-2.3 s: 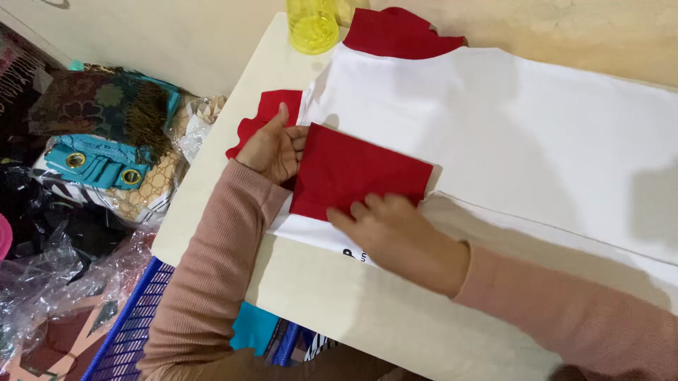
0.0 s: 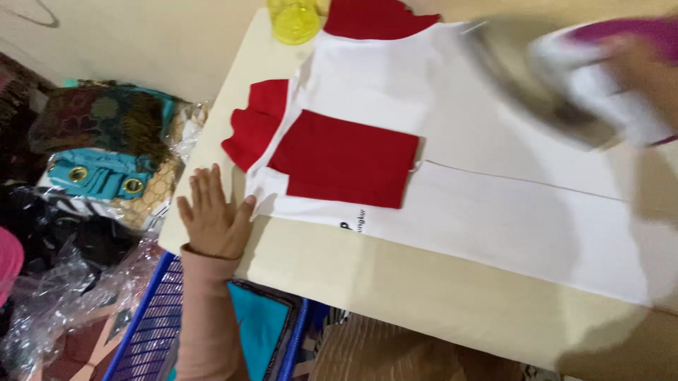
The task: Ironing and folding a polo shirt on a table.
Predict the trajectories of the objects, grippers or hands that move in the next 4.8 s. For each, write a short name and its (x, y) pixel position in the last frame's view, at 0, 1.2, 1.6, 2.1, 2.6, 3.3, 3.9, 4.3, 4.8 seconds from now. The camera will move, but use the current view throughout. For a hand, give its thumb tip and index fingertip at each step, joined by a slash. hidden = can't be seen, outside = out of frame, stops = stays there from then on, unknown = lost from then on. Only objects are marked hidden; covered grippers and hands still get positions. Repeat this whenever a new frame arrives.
white and magenta iron: (572, 85) (371, 161) (368, 151) (372, 150) (342, 189) (489, 265) (535, 200) (525, 240) (618, 245)
left hand: (251, 199)/(216, 168) (259, 199)/(225, 165) (257, 197)/(223, 164) (258, 197)/(224, 164) (227, 187)/(218, 164) (254, 201)/(206, 171) (386, 185)/(373, 130) (388, 211)/(368, 136) (384, 215)/(369, 135)
right hand: (561, 65)/(593, 55) (336, 139)/(388, 129) (334, 121)/(383, 129) (331, 121)/(381, 136) (308, 186)/(351, 171) (465, 276)/(516, 256) (505, 179)/(567, 181) (500, 239)/(556, 230) (601, 250)/(653, 247)

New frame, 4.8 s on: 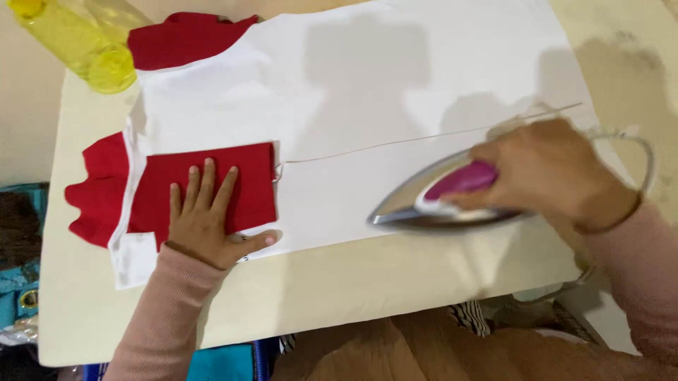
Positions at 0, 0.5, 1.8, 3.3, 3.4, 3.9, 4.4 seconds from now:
white and magenta iron: (466, 188) (557, 141) (577, 195) (592, 191) (602, 178) (607, 213) outside
left hand: (276, 242)/(232, 171) (273, 243)/(231, 169) (377, 228)/(377, 163) (385, 233)/(371, 163) (385, 232)/(372, 162) (383, 231)/(369, 162) (385, 228)/(378, 164)
right hand: (455, 200)/(492, 179) (549, 117)/(597, 117) (578, 181)/(595, 179) (595, 176)/(629, 187) (621, 143)/(659, 167) (607, 204)/(633, 209) outside

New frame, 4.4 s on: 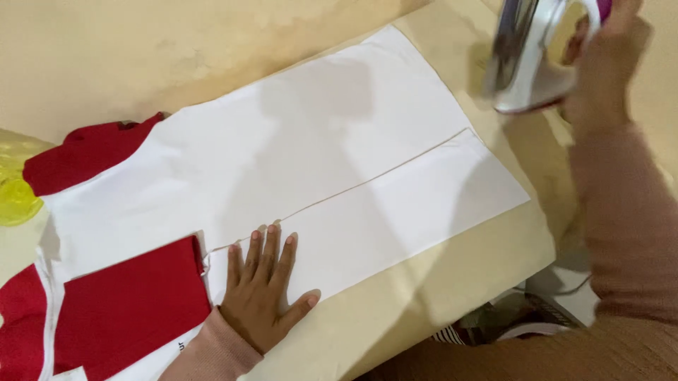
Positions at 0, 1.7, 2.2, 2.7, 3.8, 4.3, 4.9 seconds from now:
white polo shirt with red sleeves and collar: (254, 210) (246, 205) (268, 215) (252, 224) (275, 218) (269, 223) (277, 252)
white and magenta iron: (546, 51) (429, 84) stops
left hand: (312, 295)/(288, 235) outside outside (23, 343)/outside (15, 171)/(19, 173) outside (47, 354)/(42, 353)
right hand: outside/(583, 33) (483, 162)/(489, 172) unknown

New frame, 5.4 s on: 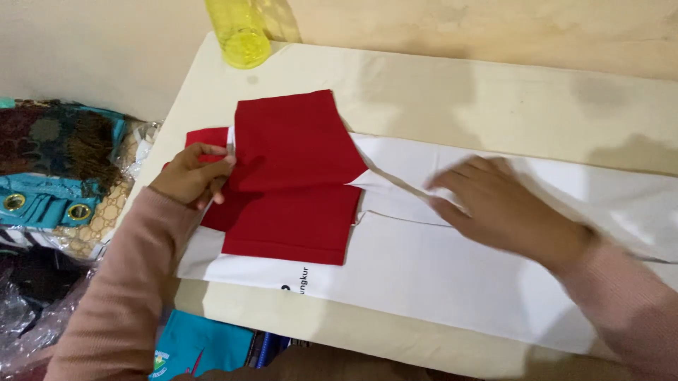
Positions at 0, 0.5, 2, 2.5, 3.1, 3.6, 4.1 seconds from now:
white polo shirt with red sleeves and collar: (408, 228) (411, 226) (402, 221) (409, 216) (414, 231) (399, 220) (397, 216)
left hand: (228, 161)/(225, 157) (231, 161)/(219, 142) (213, 147)/(206, 146) (236, 130)/(245, 114) (237, 111)/(235, 98) (362, 216)/(372, 184) (336, 185)/(344, 191)
right hand: (438, 205)/(433, 195) (352, 135)/(360, 145) (304, 231)/(303, 210) (268, 203)/(269, 197) (326, 268)/(309, 245) (650, 273)/(643, 249) (665, 262)/(677, 248)

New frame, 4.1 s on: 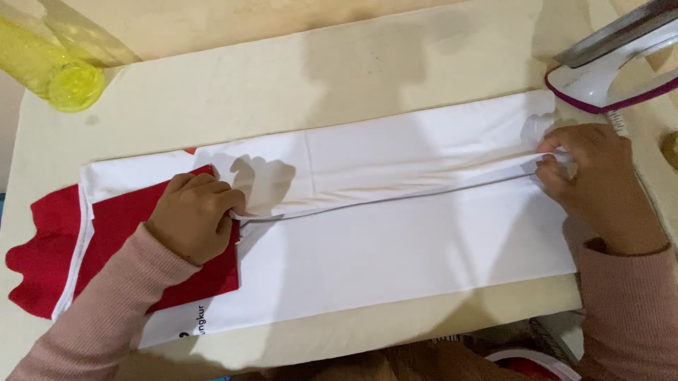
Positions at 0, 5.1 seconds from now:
white polo shirt with red sleeves and collar: (302, 217) (273, 178)
yellow spray bottle: (44, 72) outside
left hand: (220, 212)/(233, 215) outside

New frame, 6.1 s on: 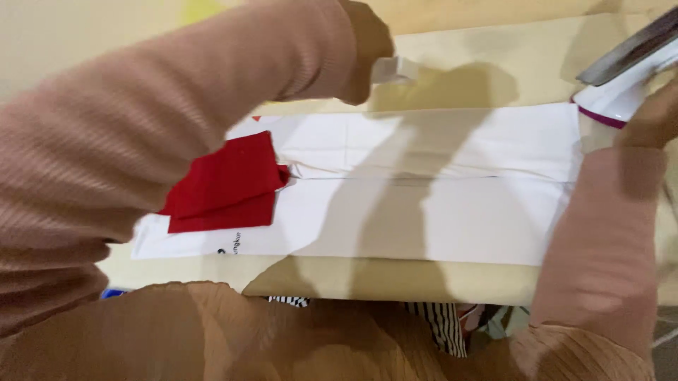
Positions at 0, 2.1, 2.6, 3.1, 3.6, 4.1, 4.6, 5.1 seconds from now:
white and magenta iron: (630, 83) hidden hidden (206, 182) (238, 232) (239, 240) (240, 241) (237, 200)
yellow spray bottle: (212, 16) (184, 77) (176, 95) stops
left hand: (325, 102)/(339, 80) (176, 27)/(143, 18) (188, 121)/(99, 65) (172, 257)/(97, 230) (145, 256)/(116, 239) (135, 260)/(112, 242) (147, 266)/(99, 246) (202, 261)/(124, 231)

